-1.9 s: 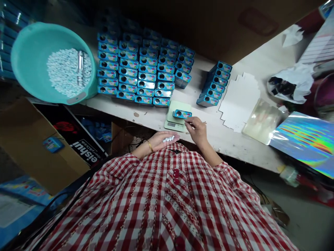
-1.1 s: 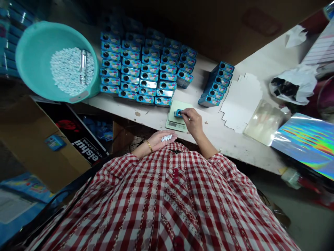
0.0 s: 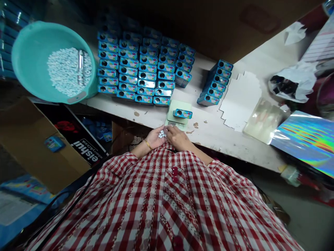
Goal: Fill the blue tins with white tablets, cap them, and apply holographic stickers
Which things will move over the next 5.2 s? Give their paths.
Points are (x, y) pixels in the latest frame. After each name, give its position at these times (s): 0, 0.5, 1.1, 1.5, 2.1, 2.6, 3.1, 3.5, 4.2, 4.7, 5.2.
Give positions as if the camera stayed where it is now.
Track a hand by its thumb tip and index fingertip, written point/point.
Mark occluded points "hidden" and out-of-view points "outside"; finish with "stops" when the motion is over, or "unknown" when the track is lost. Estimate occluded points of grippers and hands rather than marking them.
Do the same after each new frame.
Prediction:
blue tin: (183, 114) (183, 114) (183, 114) (183, 114) (183, 114) (183, 114) (183, 114) (183, 114) (183, 114) (183, 114) (183, 101)
handful of white tablets: (162, 134) (166, 132) (161, 131) (163, 141) (163, 137) (156, 133) (158, 139) (157, 140) (159, 140) (160, 139) (157, 137)
left hand: (165, 126)/(171, 125) (169, 126)/(173, 124) (164, 125)/(170, 123) (168, 133)/(170, 135) (167, 130)/(173, 129) (159, 127)/(164, 125) (162, 130)/(171, 128) (161, 133)/(168, 130) (163, 132)/(169, 131) (163, 133)/(170, 133) (159, 132)/(165, 130)
right hand: (167, 134)/(164, 132) (173, 131)/(170, 131) (177, 122)/(173, 120) (167, 142)/(165, 141) (180, 114)/(177, 113) (189, 114)/(181, 112) (161, 141)/(159, 139) (163, 142)/(159, 140) (165, 141)/(161, 139) (178, 123)/(173, 122) (186, 104)/(185, 96)

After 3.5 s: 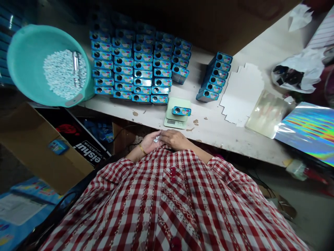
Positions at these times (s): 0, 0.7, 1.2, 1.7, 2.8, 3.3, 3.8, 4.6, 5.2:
blue tin: (182, 111) (182, 111) (182, 111) (181, 98) (180, 80) stops
blue tin: (208, 96) (208, 96) (208, 96) (208, 96) (178, 112) (180, 112) (180, 112) (182, 97) (180, 89)
handful of white tablets: (157, 139) (158, 139) (160, 138) (155, 137) (157, 126) hidden hidden hidden hidden
left hand: (160, 132)/(167, 129) (162, 131)/(168, 130) (162, 132)/(169, 132) (158, 131)/(164, 129) (157, 121)/(161, 120) (151, 126)/(157, 124) (152, 127)/(159, 125) (166, 117)/(166, 114) (170, 120)/(171, 116)
right hand: (162, 141)/(159, 139) (164, 140)/(160, 138) (176, 122)/(172, 120) (184, 102)/(183, 93) (177, 116)/(174, 114) (151, 136)/(152, 136) (153, 138)/(150, 137) (185, 102)/(185, 92) (193, 92)/(191, 89)

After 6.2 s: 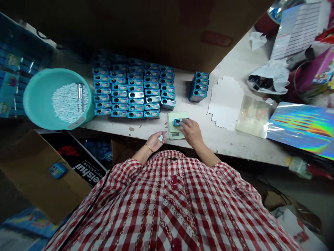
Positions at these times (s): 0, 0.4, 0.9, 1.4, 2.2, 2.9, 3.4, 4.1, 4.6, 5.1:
blue tin: (180, 123) (181, 122) (181, 122) (182, 122) (174, 128) (181, 125) (181, 124) (181, 124) (177, 114) (168, 110)
handful of white tablets: (161, 138) (156, 138) (158, 139) (159, 137) (165, 129) (159, 131) (153, 136) hidden hidden (156, 139)
left hand: (163, 133)/(165, 133) (156, 133)/(159, 132) (157, 133)/(162, 132) (159, 132)/(163, 131) (164, 122)/(168, 121) (160, 126)/(162, 125) (155, 132)/(157, 128) (168, 127)/(168, 125) (171, 127)/(170, 125) (160, 134)/(160, 131)
right hand: (181, 128)/(180, 123) (192, 131)/(194, 123) (188, 128)/(192, 119) (183, 127)/(184, 117) (183, 131)/(179, 123) (183, 128)/(184, 120) (202, 120)/(203, 113) (188, 130)/(191, 118) (179, 118)/(177, 110) (195, 97)/(193, 95)

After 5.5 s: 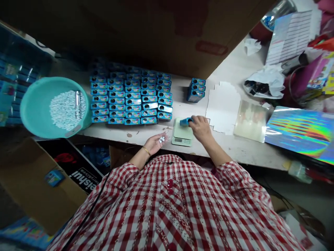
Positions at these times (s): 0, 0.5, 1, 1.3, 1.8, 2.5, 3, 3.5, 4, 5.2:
handful of white tablets: (162, 139) (162, 148) (164, 148) (165, 148) (173, 139) hidden hidden hidden hidden hidden
left hand: (162, 136)/(165, 134) (163, 145)/(166, 138) (161, 151)/(163, 146) (167, 147)/(169, 143) (177, 135)/(178, 133) (166, 154)/(169, 150) (168, 155)/(168, 153) (167, 147)/(170, 144) (164, 143)/(172, 145) (173, 125)/(176, 120)
right hand: (191, 123)/(189, 123) (165, 148)/(163, 145) (161, 152)/(159, 150) (166, 147)/(164, 147) (183, 131)/(180, 130) (164, 155)/(161, 152) (165, 154)/(162, 153) (185, 133)/(182, 131) (166, 154)/(163, 153) (192, 132)/(188, 130)

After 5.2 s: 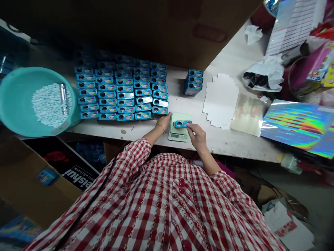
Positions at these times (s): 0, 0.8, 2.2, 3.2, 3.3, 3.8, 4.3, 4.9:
handful of white tablets: hidden hidden hidden (132, 135) (136, 138) (144, 144) (141, 146) (156, 148)
left hand: (170, 121)/(172, 115) (175, 124)/(176, 122) (58, 106)/(60, 109) (135, 127)/(134, 130) (139, 129)/(138, 133) (144, 138)/(145, 140) (142, 139)/(142, 141) (159, 140)/(161, 139)
right hand: (188, 128)/(184, 126) (197, 139)/(192, 138) (147, 152)/(145, 150) (151, 148)/(148, 145) (159, 148)/(157, 146) (158, 129)/(153, 123) (159, 127)/(156, 127) (162, 147)/(157, 143)

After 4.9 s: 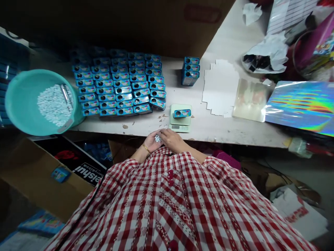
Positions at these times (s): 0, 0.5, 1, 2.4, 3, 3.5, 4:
handful of white tablets: (158, 139) (145, 135) (145, 134) (165, 125) (163, 124) (154, 141) (165, 124)
left hand: (160, 131)/(162, 130) (145, 130)/(147, 129) (146, 129)/(148, 128) (166, 118)/(167, 116) (164, 118)/(168, 114) (156, 132)/(162, 128) (166, 117)/(171, 114)
right hand: (163, 137)/(158, 134) (158, 117)/(153, 111) (162, 118)/(161, 118) (170, 122)/(167, 121) (176, 120)/(172, 117) (158, 140)/(155, 137) (178, 118)/(174, 117)

